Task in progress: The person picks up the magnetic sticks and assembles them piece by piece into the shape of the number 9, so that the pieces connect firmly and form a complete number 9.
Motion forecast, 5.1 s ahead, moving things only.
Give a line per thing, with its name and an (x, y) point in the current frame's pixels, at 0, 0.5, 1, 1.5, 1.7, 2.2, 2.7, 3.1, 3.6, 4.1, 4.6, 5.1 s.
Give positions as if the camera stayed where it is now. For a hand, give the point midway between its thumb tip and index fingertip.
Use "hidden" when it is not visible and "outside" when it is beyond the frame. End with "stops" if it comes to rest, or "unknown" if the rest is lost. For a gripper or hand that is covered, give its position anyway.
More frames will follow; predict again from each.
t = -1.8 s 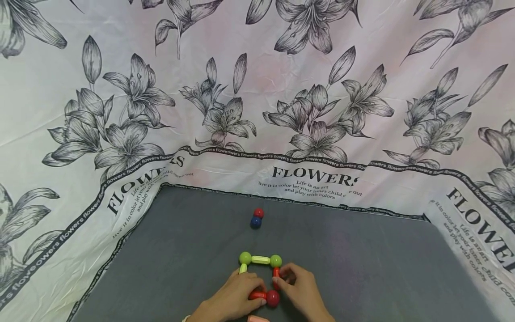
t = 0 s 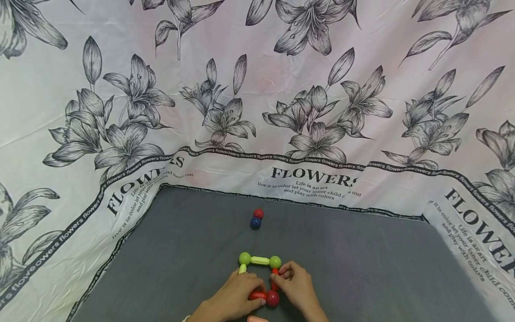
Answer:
right hand: (278, 274) (278, 272) (278, 273) (274, 275) (271, 275) (273, 278) (270, 298) (263, 308) (261, 311) (259, 309) (258, 311) (263, 311)

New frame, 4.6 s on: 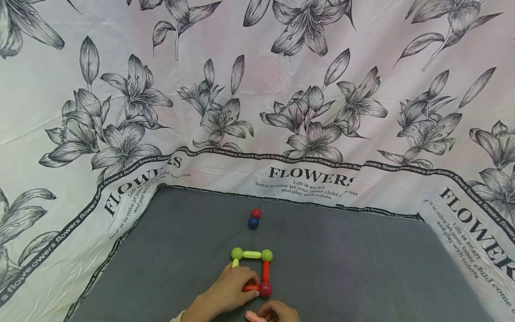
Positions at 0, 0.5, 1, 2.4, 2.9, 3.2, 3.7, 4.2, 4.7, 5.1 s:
pink magnetic stick: (256, 318) (258, 315) (268, 313) (272, 306) (268, 307) (269, 307) (267, 307) (267, 308) (258, 300) (258, 300)
right hand: (257, 311) (262, 310) (272, 307) (275, 304) (272, 302) (272, 302) (271, 303) (272, 301) (278, 271) (266, 235)

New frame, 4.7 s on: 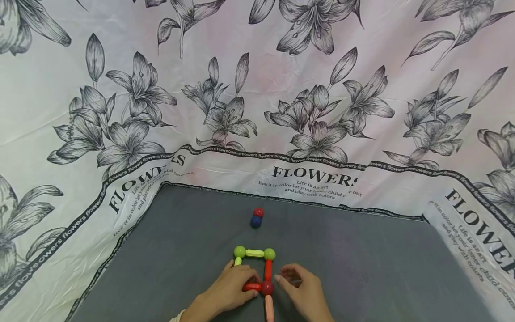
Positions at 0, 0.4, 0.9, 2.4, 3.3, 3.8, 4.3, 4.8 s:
green and red magnetic square frame: (252, 270) (247, 265) (243, 263) (239, 264) stops
pink magnetic stick: (270, 308) (270, 308) (270, 308) (270, 308) (254, 302) stops
blue magnetic ball: (255, 222) (255, 222) (256, 220) (259, 225) (281, 243) (276, 287) (264, 305) (259, 315)
left hand: (263, 289) (259, 284) (254, 281) (255, 279) (261, 288) stops
right hand: (280, 270) (269, 234) (260, 215) (260, 224) (281, 241) (275, 282) (264, 300) (260, 308)

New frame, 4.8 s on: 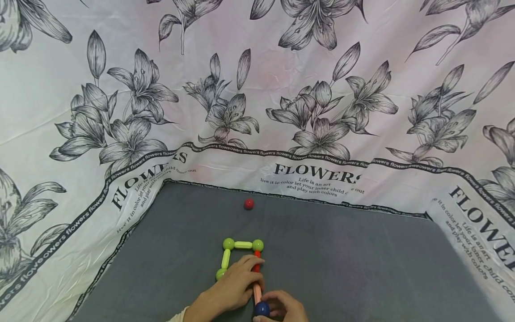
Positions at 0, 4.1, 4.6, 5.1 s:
left hand: (263, 286) (266, 304) (259, 314) (250, 311)
right hand: (263, 303) (267, 315) (263, 311) (260, 311)

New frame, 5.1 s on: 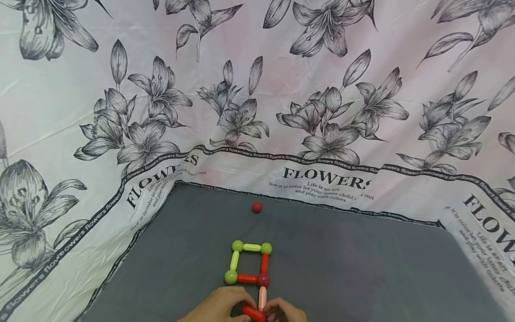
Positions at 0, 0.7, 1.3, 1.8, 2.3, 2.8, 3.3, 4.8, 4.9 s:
red magnetic stick: (253, 314) (243, 315) stops
left hand: (258, 313) (246, 316) (248, 317) (248, 316) (244, 310) (246, 248) (255, 215) (262, 204) (263, 204)
right hand: (267, 313) (266, 316) (265, 316) (257, 314) (250, 315) stops

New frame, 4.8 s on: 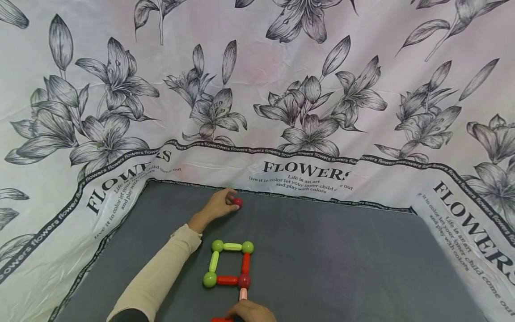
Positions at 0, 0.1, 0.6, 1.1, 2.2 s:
red magnetic ball: (237, 203) (238, 203) (240, 203) (233, 209) (195, 311)
left hand: (242, 199) (243, 199) (246, 202) (239, 210) (205, 308)

